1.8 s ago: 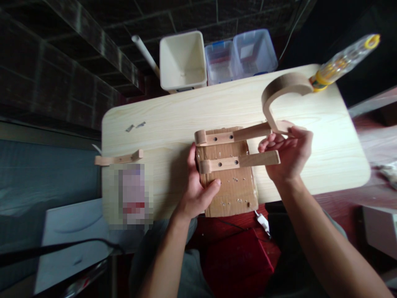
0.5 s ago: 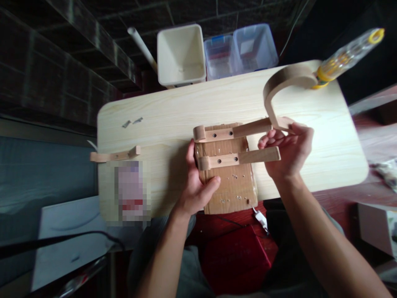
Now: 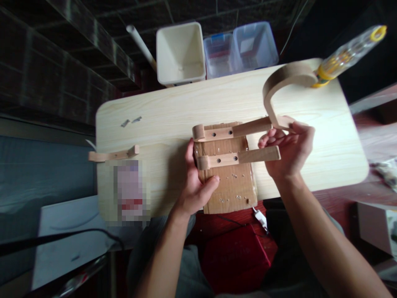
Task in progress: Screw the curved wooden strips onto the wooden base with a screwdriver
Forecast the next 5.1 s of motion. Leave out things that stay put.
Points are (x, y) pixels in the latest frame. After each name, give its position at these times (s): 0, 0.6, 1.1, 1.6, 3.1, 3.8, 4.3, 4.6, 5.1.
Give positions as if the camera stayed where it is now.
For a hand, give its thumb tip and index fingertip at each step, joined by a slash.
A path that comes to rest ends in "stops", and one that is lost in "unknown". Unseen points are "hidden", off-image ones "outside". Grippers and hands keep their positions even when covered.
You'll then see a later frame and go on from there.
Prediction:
curved wooden strip: (271, 101) (272, 100) (271, 100) (271, 100) (247, 194) (243, 188) stops
left hand: (223, 176)/(195, 138) (221, 176)/(195, 138) (221, 176)/(195, 138) (221, 176)/(195, 138) (211, 204)/(212, 197) (209, 197)/(210, 190) (209, 195)/(209, 186) (209, 195)/(210, 188) (208, 195)/(208, 184)
right hand: (295, 122)/(281, 126) (294, 122)/(280, 127) (293, 122)/(279, 127) (292, 123)/(279, 127) (258, 198)/(255, 189) (264, 184)/(266, 183) stops

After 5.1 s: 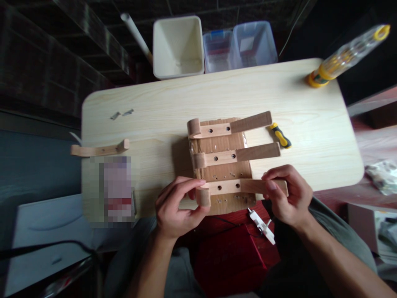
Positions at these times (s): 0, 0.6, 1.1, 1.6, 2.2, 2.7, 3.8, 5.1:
curved wooden strip: (241, 186) (240, 181) (239, 183) (241, 188) (240, 180) stops
right hand: (263, 181)/(263, 181) (261, 178)/(262, 177) (261, 180)/(261, 179) (266, 184)/(264, 185) (262, 178)/(261, 174) (260, 179)/(259, 173) (261, 176)/(260, 172) (257, 175)/(256, 172)

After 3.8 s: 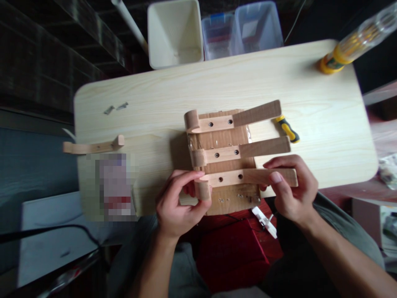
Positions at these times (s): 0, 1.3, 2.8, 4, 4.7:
left hand: (203, 189)/(201, 175) (206, 185)/(207, 176) (216, 184)/(212, 174) stops

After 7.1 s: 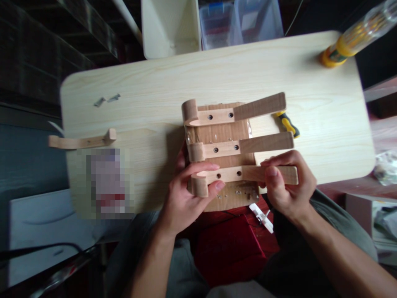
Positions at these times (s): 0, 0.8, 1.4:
right hand: (264, 170)/(264, 169) (271, 173)/(264, 167) (355, 116)/(324, 133)

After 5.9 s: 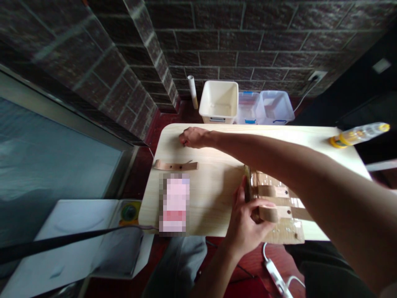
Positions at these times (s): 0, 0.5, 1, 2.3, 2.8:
small metal screws: (182, 142) (194, 150) (207, 158) stops

